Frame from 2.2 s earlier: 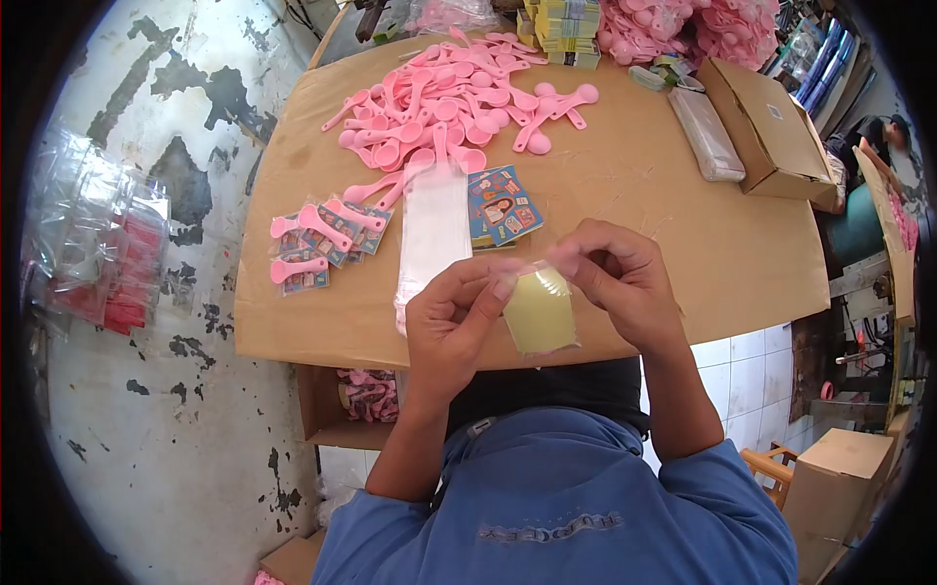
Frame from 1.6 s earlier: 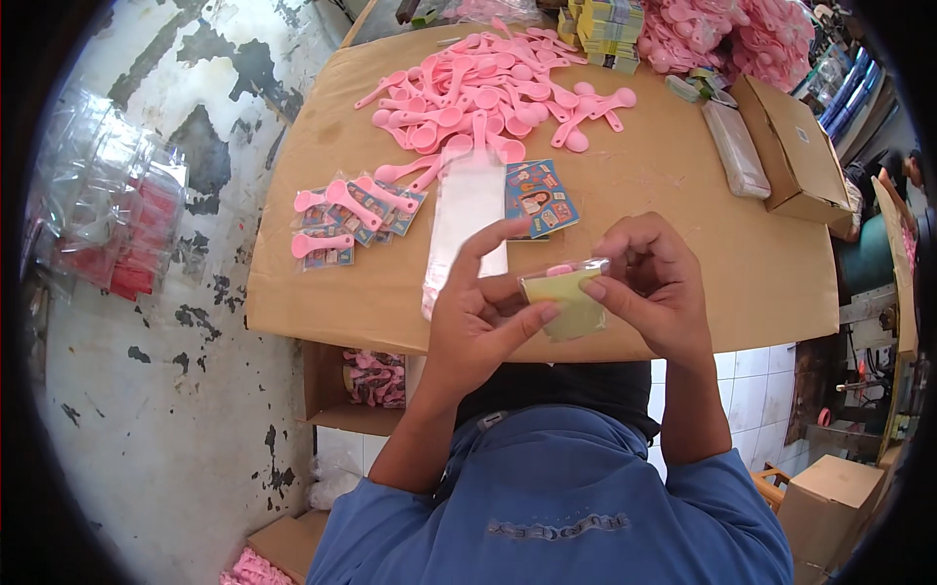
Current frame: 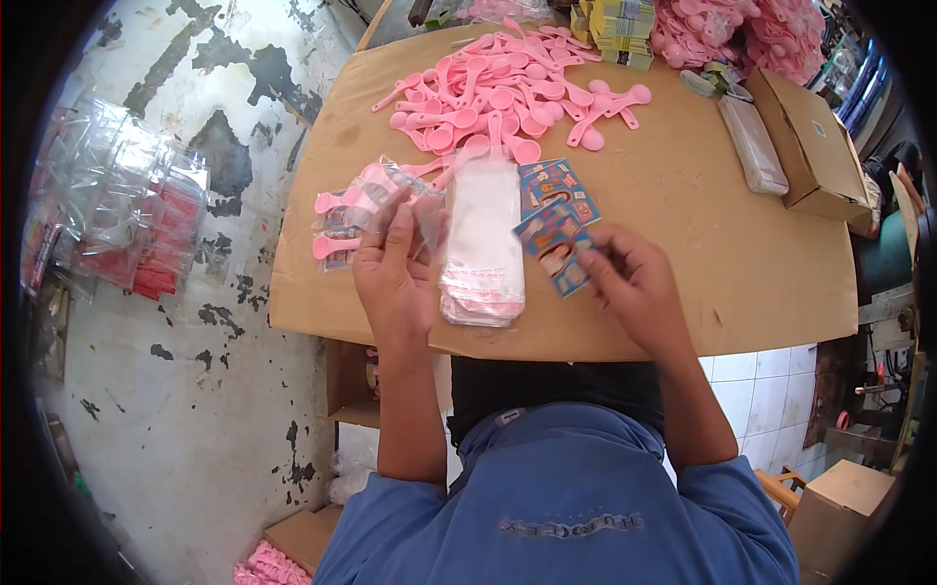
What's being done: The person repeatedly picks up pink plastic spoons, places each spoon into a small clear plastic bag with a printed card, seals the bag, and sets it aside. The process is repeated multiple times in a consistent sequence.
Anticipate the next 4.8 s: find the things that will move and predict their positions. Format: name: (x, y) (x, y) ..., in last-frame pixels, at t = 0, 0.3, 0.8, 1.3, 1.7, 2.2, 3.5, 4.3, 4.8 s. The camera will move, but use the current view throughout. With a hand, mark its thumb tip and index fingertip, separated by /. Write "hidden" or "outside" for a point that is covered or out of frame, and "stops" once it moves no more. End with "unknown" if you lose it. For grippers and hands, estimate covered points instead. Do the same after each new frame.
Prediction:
small clear plastic bag: (403, 215) (420, 215) (469, 227) (508, 234) (499, 275) (441, 273) (413, 249) (513, 273) (506, 278)
blue printed card with yellow back: (558, 246) (535, 258) (528, 258) (516, 236) (494, 271) (437, 264) (410, 244) (507, 266) (488, 258)
pink plastic spoon: (586, 121) (586, 121) (586, 121) (586, 121) (586, 121) (586, 121) (614, 222) (492, 252) (475, 247)
left hand: (404, 212)/(411, 194) (436, 214)/(433, 198) (481, 225)/(483, 202) (509, 242)/(495, 204) (488, 253)/(439, 181) (414, 239)/(426, 201) (347, 241)/(373, 199) (441, 239)/(485, 199) (457, 215)/(498, 189)
right hand: (593, 245)/(587, 243) (564, 264)/(557, 262) (558, 269)/(550, 252) (549, 249)/(545, 232) (531, 287)/(544, 287) (537, 294)/(542, 271) (661, 218)/(663, 213) (553, 295)/(570, 261) (600, 287)/(586, 266)

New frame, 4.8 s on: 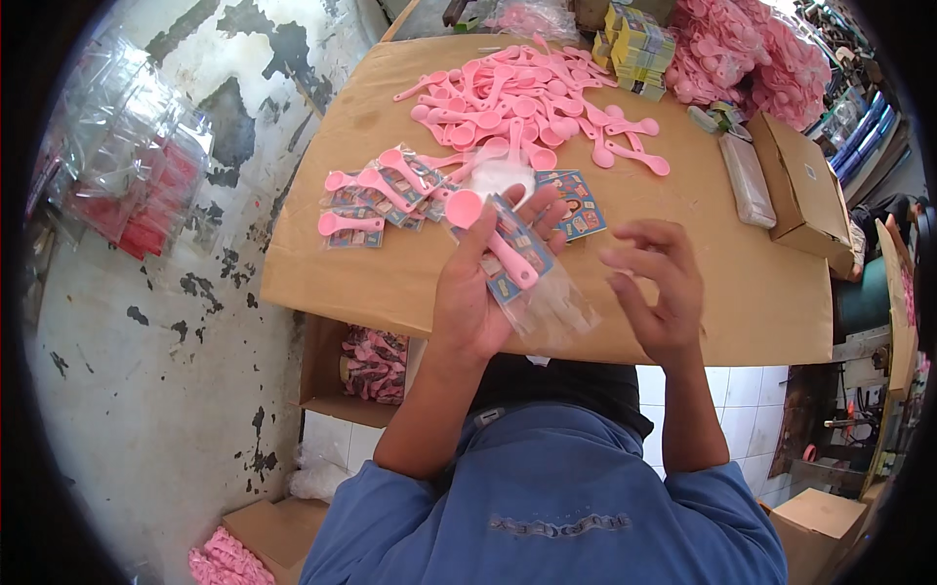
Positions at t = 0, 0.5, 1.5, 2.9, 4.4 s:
small clear plastic bag: (520, 271) (609, 268) (613, 275) (613, 303) (378, 186)
blue printed card with yellow back: (504, 250) (608, 266) (602, 295) (610, 304) (376, 187)
pink plastic spoon: (490, 240) (616, 230) hidden hidden (367, 180)
left hand: (482, 205)/(520, 188) (551, 219)/(581, 197) (603, 296)/(601, 227) (564, 275)/(568, 266) (389, 212)/(389, 178)
right hand: (607, 287)/(600, 264) (619, 270)/(627, 218) (649, 226)/(655, 212) (642, 287)/(633, 289) (606, 314)/(597, 280)

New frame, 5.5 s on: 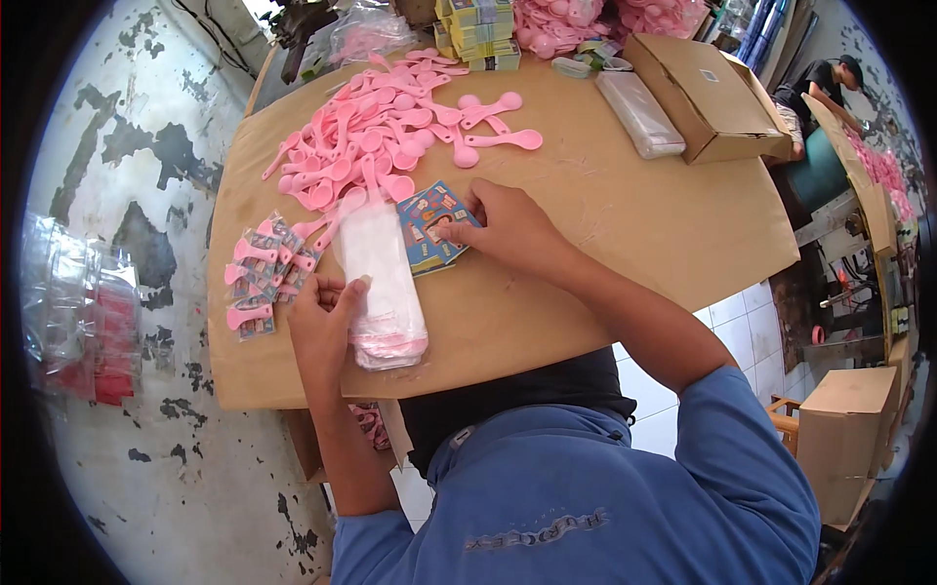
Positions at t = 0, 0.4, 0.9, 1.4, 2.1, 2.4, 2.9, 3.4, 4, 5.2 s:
small clear plastic bag: (375, 275) (338, 274) (301, 271) (376, 267) (408, 279) (418, 270) (435, 290) (418, 293) (365, 329) (345, 299)
blue printed card with yellow back: (438, 222) (467, 178) (438, 283) (434, 283) (438, 304) (399, 285) (415, 299) (388, 300) (326, 334) (327, 302)
pink plastic spoon: (508, 139) (508, 139) (508, 139) (508, 139) (508, 139) (508, 139) (508, 139) (508, 139) (480, 125) (445, 286)
left hand: (358, 279)/(338, 290) (338, 277)/(333, 285) (326, 269)/(328, 252) (379, 271)/(379, 240) (418, 283)/(415, 251) (439, 277)/(443, 250) (405, 271)/(359, 212) (386, 266)/(386, 220) (301, 303)/(319, 272) (281, 293)/(300, 253)
right hand: (445, 231)/(471, 217) (484, 189)/(486, 180) (471, 286)/(463, 274) (467, 279)/(458, 270) (472, 299)/(459, 281) (473, 283)/(471, 271) (470, 293)/(461, 281) (456, 307)/(467, 281) (483, 151)/(472, 139) (508, 281)/(507, 272)

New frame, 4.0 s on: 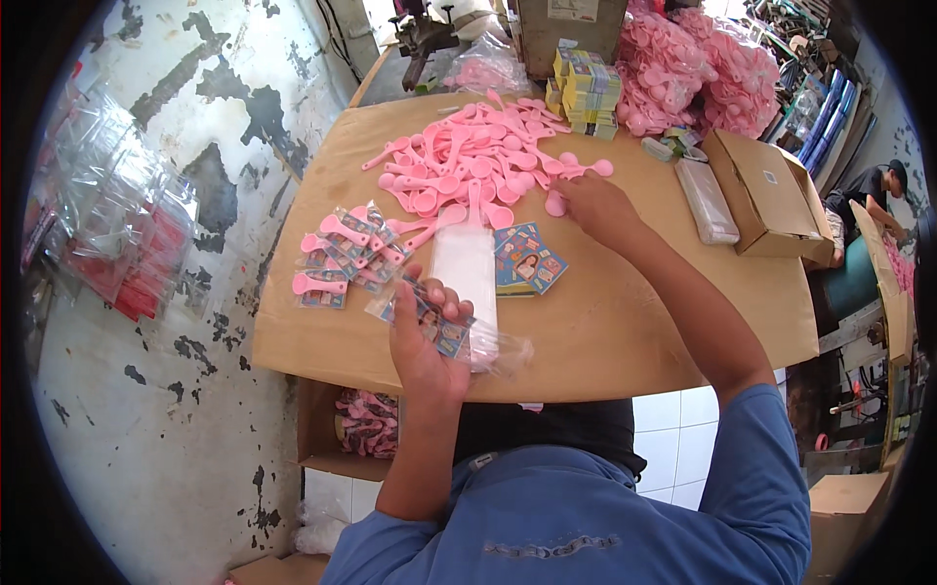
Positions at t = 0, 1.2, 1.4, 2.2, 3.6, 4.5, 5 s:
small clear plastic bag: (444, 328) (435, 296) (470, 307) (513, 337) (560, 318) (554, 344) (548, 342)
blue printed card with yellow back: (422, 317) (424, 295) (451, 303) (494, 319) (547, 351) stops
pink plastic spoon: (574, 181) (527, 309) (490, 312) (495, 301) (556, 334) (550, 313) (539, 314)
left hand: (394, 287)/(415, 266) (381, 270)/(406, 242) (407, 275)/(439, 245) (490, 272)/(516, 250) (556, 341)/(539, 282) (514, 321)/(521, 313) (527, 333)/(524, 311)
right hand: (569, 205)/(562, 191) (580, 317)/(579, 310) (549, 333)/(544, 325) (554, 335)/(538, 321) (608, 259)/(611, 245) (582, 307)/(572, 308) (568, 323)/(559, 297)

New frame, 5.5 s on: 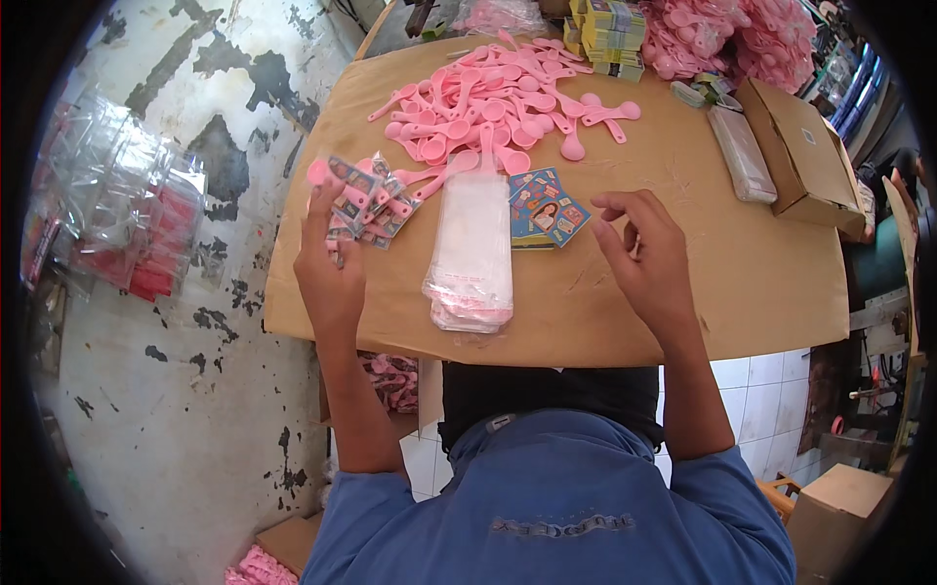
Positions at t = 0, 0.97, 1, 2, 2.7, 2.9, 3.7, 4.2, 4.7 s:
blue printed card with yellow back: (348, 186) (327, 182) stops
small clear plastic bag: hidden (384, 222) (386, 229) (508, 233) (515, 282) (500, 272) (433, 282) (440, 251) (462, 259)
blue printed card with yellow back: (552, 209) (565, 219) (554, 232) (533, 242) (499, 283) (483, 272) (434, 283) (432, 248) (451, 256)
pink plastic spoon: hidden hidden hidden hidden hidden hidden (598, 106) (629, 217) (505, 267)
left hand: (353, 228)/(350, 194) (384, 220)/(389, 207) (383, 221)/(389, 205) (506, 235)/(504, 210) (496, 243)/(476, 187) (482, 240)/(484, 197) (386, 249)/(408, 222) (371, 230)/(394, 199) (399, 237)/(428, 195)
right hand: (600, 228)/(599, 204) (586, 228)/(584, 227) (578, 239)/(576, 237) (572, 257)/(572, 244) (544, 286)/(545, 277) (535, 282)/(544, 263) (598, 124)/(589, 107) (662, 207)/(670, 201) (566, 285)/(575, 279)

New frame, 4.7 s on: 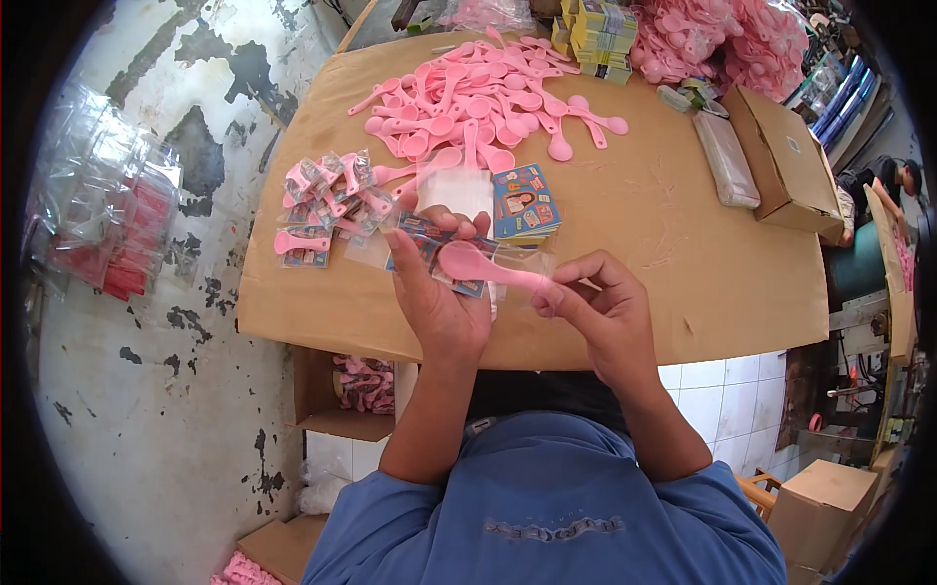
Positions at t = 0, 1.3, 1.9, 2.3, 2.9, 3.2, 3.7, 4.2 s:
small clear plastic bag: (447, 260) (578, 259) (549, 286) (564, 296) (546, 294) (547, 296) (549, 302) (334, 166)
blue printed card with yellow back: (438, 257) (578, 260) (550, 301) (561, 315) (544, 294) (547, 299) (549, 302) (337, 169)
pink plastic spoon: (490, 269) (563, 254) hidden hidden (544, 333) (551, 337) (566, 340) (328, 156)
left hand: (382, 237)/(412, 194) (480, 231)/(509, 197) (556, 293)/(539, 220) (565, 314)/(562, 233) (546, 279)/(548, 249) (523, 275)/(529, 250) (536, 296)/(516, 235) (359, 209)/(359, 179)
right hand: (552, 287)/(561, 282) (575, 282)/(567, 244) (588, 235)/(591, 210) (593, 240)/(596, 223) (610, 260)/(596, 249) (583, 262)/(576, 253) (574, 284)/(575, 266) (591, 220)/(596, 211)

